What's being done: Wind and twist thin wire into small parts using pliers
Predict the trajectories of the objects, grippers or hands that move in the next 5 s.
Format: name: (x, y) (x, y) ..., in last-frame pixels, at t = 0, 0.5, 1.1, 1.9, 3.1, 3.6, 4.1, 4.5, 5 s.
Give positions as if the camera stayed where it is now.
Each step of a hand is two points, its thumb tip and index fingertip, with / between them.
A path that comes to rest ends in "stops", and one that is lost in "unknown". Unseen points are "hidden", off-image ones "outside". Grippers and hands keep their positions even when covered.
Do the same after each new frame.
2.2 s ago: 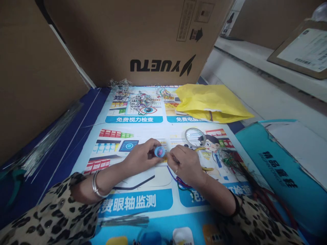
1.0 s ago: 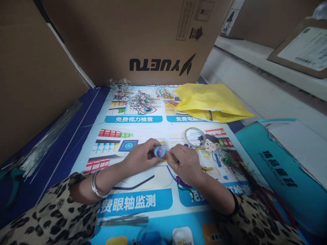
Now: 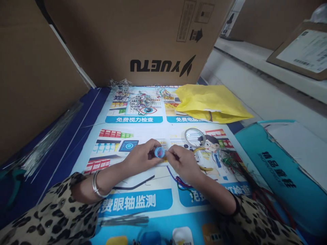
small blue plastic cylinder: (160, 152) (158, 150) (176, 130) (206, 130) stops
thin silver wire piece: (166, 153) (164, 153) (162, 166) (163, 166) (138, 124) (138, 124) (138, 122) (136, 118) (134, 118)
left hand: (162, 159)/(160, 149) (163, 157)/(158, 146) (182, 135)/(178, 128) (206, 129)/(205, 122) (136, 120)/(138, 123) (129, 120)/(132, 125) (127, 119)/(129, 125) (125, 119)/(126, 124) (124, 119)/(125, 124)
right hand: (168, 153)/(171, 159) (169, 152)/(171, 158) (168, 169)/(166, 172) (169, 172)/(168, 174) (140, 123)/(144, 127) (143, 122)/(143, 127) (146, 119)/(143, 120) (148, 118)/(145, 114) (149, 117)/(144, 117)

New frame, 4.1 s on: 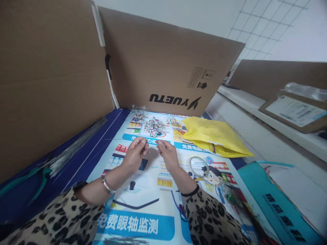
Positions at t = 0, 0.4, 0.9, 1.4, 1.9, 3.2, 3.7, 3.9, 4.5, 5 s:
thin silver wire piece: (152, 144) (152, 140) (151, 140) (152, 141) (156, 145) (155, 147) (154, 149) (153, 153) (152, 148) (151, 148)
left hand: (146, 140)/(146, 145) (144, 139)/(143, 144) (143, 140)/(142, 144) (144, 140)/(144, 145) (152, 147)/(152, 152) (153, 150)/(156, 153) (150, 151)/(153, 154) (149, 153)/(153, 157) (148, 149)/(151, 152) (149, 149)/(151, 152)
right hand: (159, 142)/(156, 142) (161, 142)/(159, 138) (162, 141)/(158, 140) (163, 141)/(159, 142) (162, 141)/(158, 144) (157, 143)/(156, 146) (156, 148)/(159, 151) (154, 154)/(158, 155) (152, 149)/(152, 146) (151, 149)/(149, 149)

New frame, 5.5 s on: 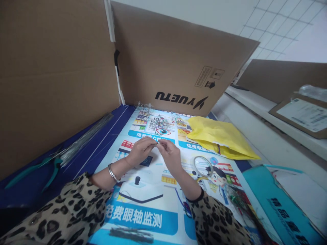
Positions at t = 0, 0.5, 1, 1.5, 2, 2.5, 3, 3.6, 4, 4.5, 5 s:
thin silver wire piece: (158, 143) (162, 142) (157, 141) (160, 143) (159, 143) (160, 145) (159, 147) (159, 147) (158, 150) stops
left hand: (154, 145)/(158, 146) (157, 147)/(161, 146) (148, 133)/(150, 131) (152, 139)/(155, 140) (149, 137)/(150, 137) (155, 144)/(155, 143) (156, 146)/(156, 145) (156, 146)/(157, 144) (157, 145)/(157, 144) (156, 149)/(156, 150) (155, 150)/(157, 152)
right hand: (158, 145)/(158, 142) (166, 140)/(163, 141) (164, 142)/(162, 143) (168, 139)/(167, 140) (167, 141)/(167, 142) (167, 145)/(166, 145) (164, 147)/(163, 147) (164, 148)/(162, 147) (163, 149)/(163, 147) (163, 148)/(164, 146) (161, 151)/(161, 150)

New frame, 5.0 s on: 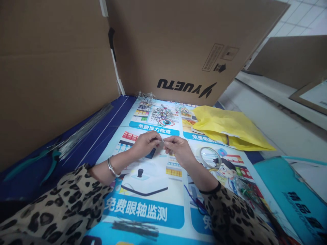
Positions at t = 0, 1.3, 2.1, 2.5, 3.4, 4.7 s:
left hand: (159, 141)/(160, 144) (158, 144)/(161, 147) (157, 141)/(159, 144) (158, 143)/(161, 146) (158, 143)/(161, 146) (155, 138)/(156, 137)
right hand: (165, 143)/(165, 142) (166, 144)/(168, 143) (168, 142)/(170, 142) (167, 141)/(169, 142) (166, 142)/(168, 142) (220, 181)/(212, 176)

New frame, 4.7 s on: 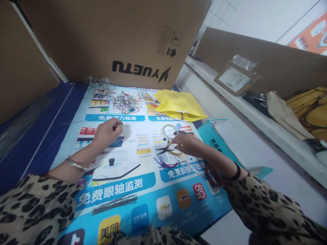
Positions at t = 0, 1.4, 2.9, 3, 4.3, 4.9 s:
yellow-handled needle-nose pliers: (167, 149) (173, 150) (134, 129) stops
left hand: (121, 127)/(122, 126) (122, 129)/(124, 129) (123, 125)/(123, 127) (124, 125)/(123, 128) (126, 129)/(124, 132) (124, 131)/(125, 136)
right hand: (177, 146)/(172, 145) (179, 149)/(176, 150) (135, 132)/(136, 129) (134, 133)/(136, 129) (134, 133)/(134, 131) (134, 133)/(132, 130)

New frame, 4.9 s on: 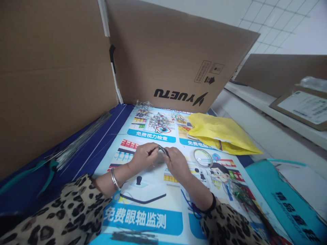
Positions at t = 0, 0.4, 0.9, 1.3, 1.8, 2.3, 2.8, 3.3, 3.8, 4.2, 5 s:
left hand: (156, 150)/(156, 156) (155, 148)/(159, 149) (156, 148)/(160, 151) (157, 147)/(157, 155) (157, 147)/(158, 152) (160, 146)/(160, 149) (159, 145)/(158, 149) (160, 147)/(156, 154) (159, 146)/(157, 151) (158, 151)/(154, 152) (156, 154)/(152, 153)
right hand: (164, 154)/(163, 150) (163, 154)/(163, 150) (164, 154)/(162, 151) (165, 154)/(164, 150) (165, 154)/(164, 150) (165, 153)/(163, 151) (165, 154)/(164, 151) (164, 155)/(163, 154) (164, 154)/(163, 154) (163, 156)/(162, 154) (163, 158)/(162, 159)

